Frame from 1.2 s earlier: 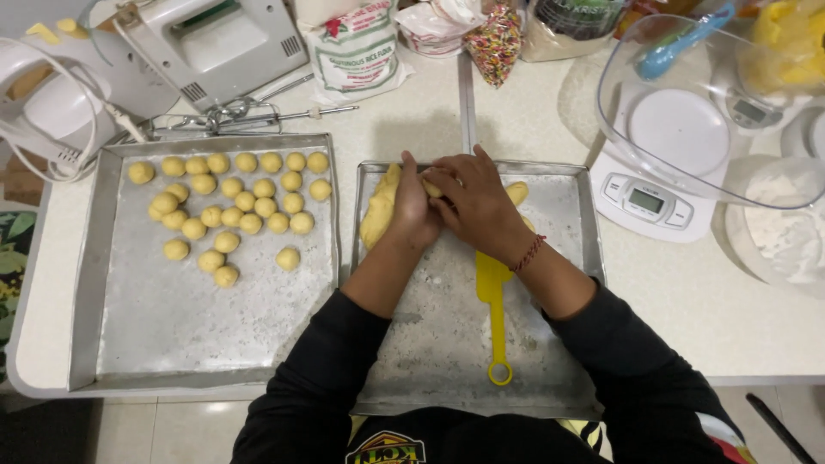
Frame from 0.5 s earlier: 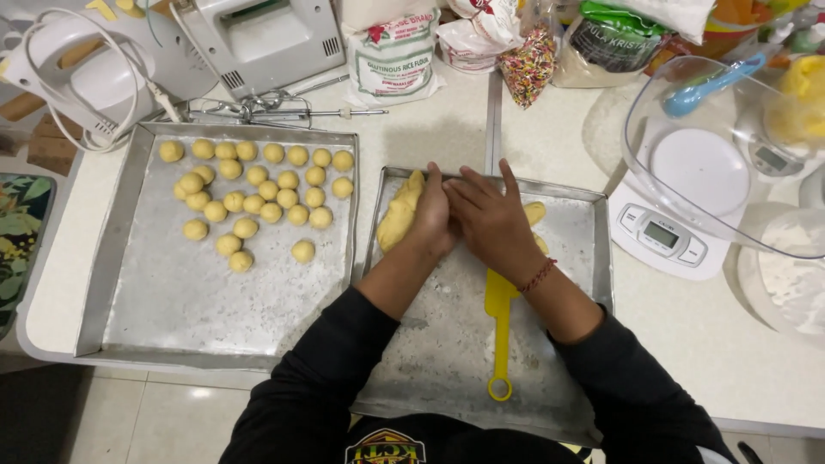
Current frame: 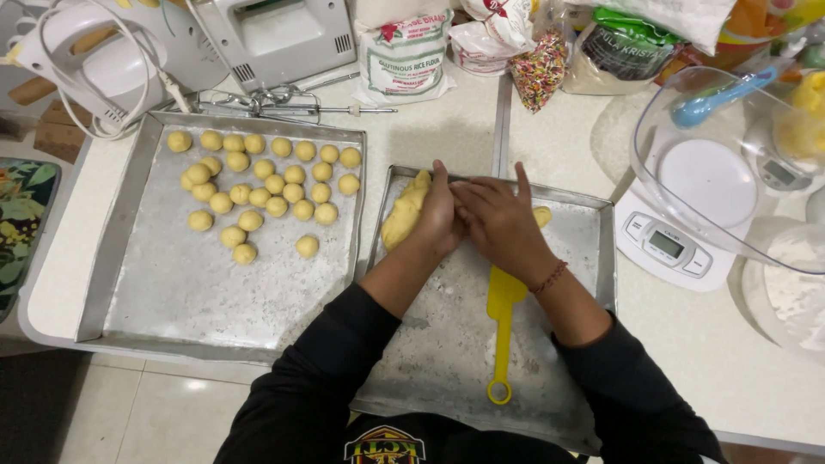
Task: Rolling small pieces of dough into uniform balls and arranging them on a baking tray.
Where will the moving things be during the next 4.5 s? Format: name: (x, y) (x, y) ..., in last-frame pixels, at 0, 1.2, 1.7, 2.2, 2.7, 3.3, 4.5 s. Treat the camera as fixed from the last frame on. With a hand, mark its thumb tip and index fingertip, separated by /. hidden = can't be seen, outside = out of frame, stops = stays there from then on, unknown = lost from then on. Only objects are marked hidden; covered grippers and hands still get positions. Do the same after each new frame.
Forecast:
small yellow dough piece: hidden (457, 202) (460, 195) hidden hidden (475, 195) hidden
right hand: (458, 209)/(453, 185) (455, 203)/(453, 184) (458, 209)/(458, 176) (456, 205)/(454, 196) (455, 209)/(455, 190) (463, 203)/(479, 182) (459, 201)/(453, 187)

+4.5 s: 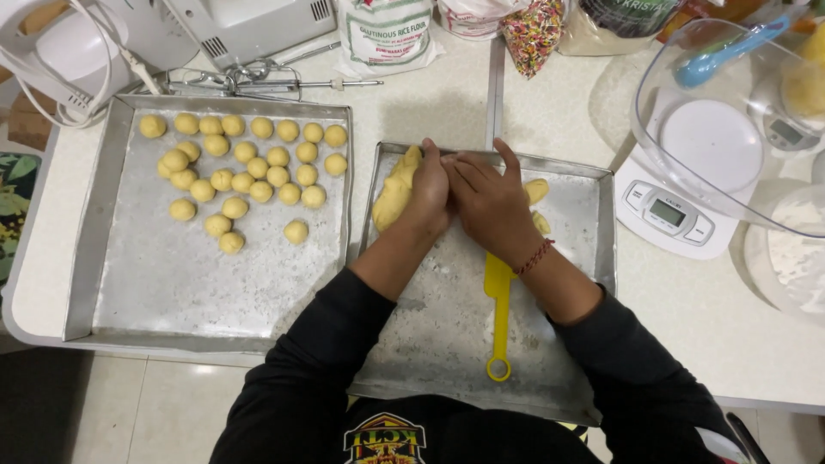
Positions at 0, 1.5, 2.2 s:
left hand: (426, 137)/(464, 156) (412, 125)/(479, 140) (439, 129)/(470, 148)
right hand: (449, 178)/(442, 163) (443, 185)/(445, 159) (534, 125)/(517, 164)

